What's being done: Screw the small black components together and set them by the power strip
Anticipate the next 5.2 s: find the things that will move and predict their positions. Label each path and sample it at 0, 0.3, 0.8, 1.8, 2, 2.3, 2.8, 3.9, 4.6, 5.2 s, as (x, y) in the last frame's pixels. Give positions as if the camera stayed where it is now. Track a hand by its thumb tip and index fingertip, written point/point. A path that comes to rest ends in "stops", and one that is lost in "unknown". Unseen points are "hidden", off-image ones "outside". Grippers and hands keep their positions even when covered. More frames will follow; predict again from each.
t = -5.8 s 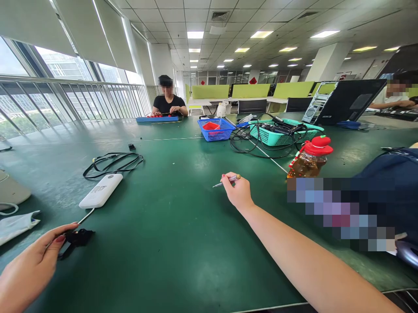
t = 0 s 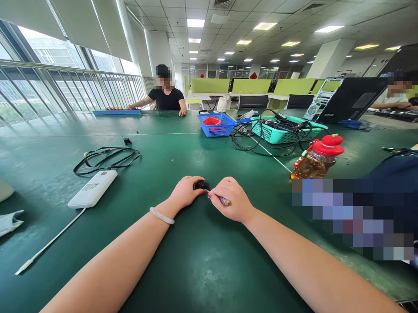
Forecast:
small silver screwdriver: (220, 198) (215, 208) (213, 212) (216, 204) (220, 198) (225, 185) (227, 180) (229, 183) (220, 199) (224, 188)
right hand: (211, 194)/(213, 201) (206, 202)/(210, 206) (206, 205)/(209, 208) (207, 198)/(211, 203) (210, 193)/(213, 200) (218, 180)/(216, 187) (221, 177)/(220, 180) (220, 181)/(221, 188) (211, 195)/(211, 200) (216, 185)/(214, 190)

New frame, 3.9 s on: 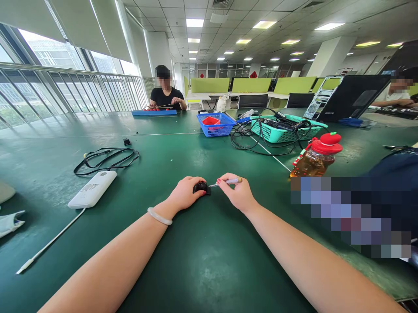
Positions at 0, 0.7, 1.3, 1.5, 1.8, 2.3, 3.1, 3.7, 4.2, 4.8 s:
small silver screwdriver: (227, 183) (218, 198) (222, 188) (226, 182) (224, 185) (226, 184) (217, 197) (224, 185) (240, 171) (236, 173)
small black insert with metal contacts: hidden hidden hidden (213, 180) (223, 173) stops
left hand: (205, 191)/(207, 183) (204, 191)/(206, 183) (206, 192)/(206, 179) (205, 194)/(206, 178) (205, 194)/(206, 183) (204, 195)/(207, 182) (205, 195)/(207, 183) (205, 195)/(207, 183) (197, 182)/(201, 174) (208, 191)/(211, 184)
right hand: (218, 180)/(219, 188) (209, 195)/(209, 200) (214, 185)/(212, 190) (219, 179)/(217, 182) (219, 184)/(219, 186) (218, 180)/(222, 188) (208, 197)/(209, 199) (217, 182)/(218, 189) (235, 166)/(234, 172) (235, 167)/(231, 173)

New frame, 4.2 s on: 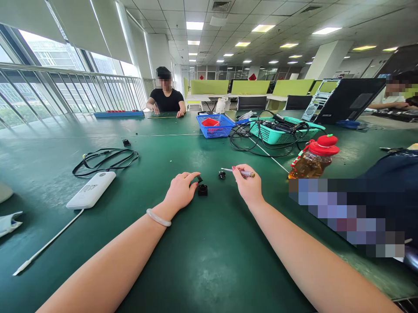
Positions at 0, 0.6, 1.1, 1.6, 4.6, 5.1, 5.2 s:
small silver screwdriver: (238, 172) (235, 174) (232, 177) (232, 178) (229, 180) stops
black plastic housing: (202, 190) (203, 190) (200, 191) (208, 198) hidden hidden hidden
small black insert with metal contacts: (222, 175) (221, 177) (208, 189) (212, 197) hidden hidden hidden
left hand: (196, 183)/(200, 175) (207, 192)/(210, 185) (209, 195)/(208, 181) (216, 201)/(216, 197) unknown
right hand: (233, 167)/(233, 173) (233, 168)/(230, 174) (232, 168)/(227, 179) (233, 168)/(228, 179) (229, 170)/(225, 181) stops

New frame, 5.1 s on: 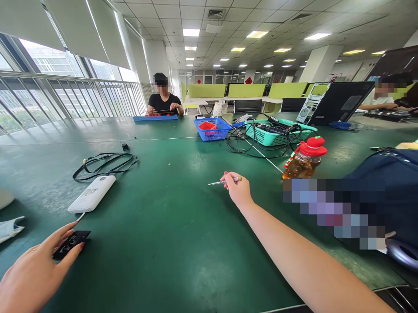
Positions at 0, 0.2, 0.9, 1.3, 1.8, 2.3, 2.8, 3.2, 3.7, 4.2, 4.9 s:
small silver screwdriver: (225, 182) (226, 182) (224, 185) (219, 192) (210, 211) (207, 218) (212, 208) (212, 208) (212, 209) (220, 188) (224, 183)
right hand: (225, 172)/(221, 182) (225, 172)/(221, 182) (221, 175)/(219, 189) (214, 185)/(213, 196) (202, 204)/(205, 208) (200, 212)/(203, 212) (198, 203)/(207, 206) (199, 203)/(208, 207) (200, 204)/(209, 208) (212, 182)/(216, 193) (222, 169)/(223, 183)

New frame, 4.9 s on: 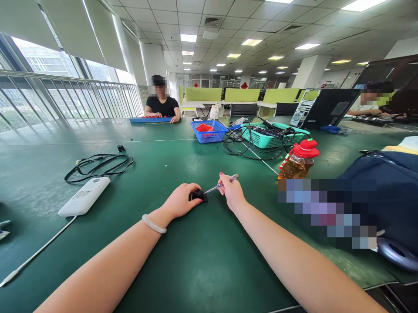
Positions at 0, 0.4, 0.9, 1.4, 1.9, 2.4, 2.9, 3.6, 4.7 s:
small silver screwdriver: (221, 184) (221, 184) (221, 183) (220, 187) (208, 203) (216, 188) (217, 184) (216, 187) (215, 188)
right hand: (219, 171)/(220, 184) (219, 171)/(221, 184) (218, 172)/(219, 184) (213, 179)/(215, 192) (201, 203)/(202, 207) (209, 185)/(208, 190) (211, 179)/(211, 188) (208, 184)/(211, 197) (207, 184)/(208, 194)

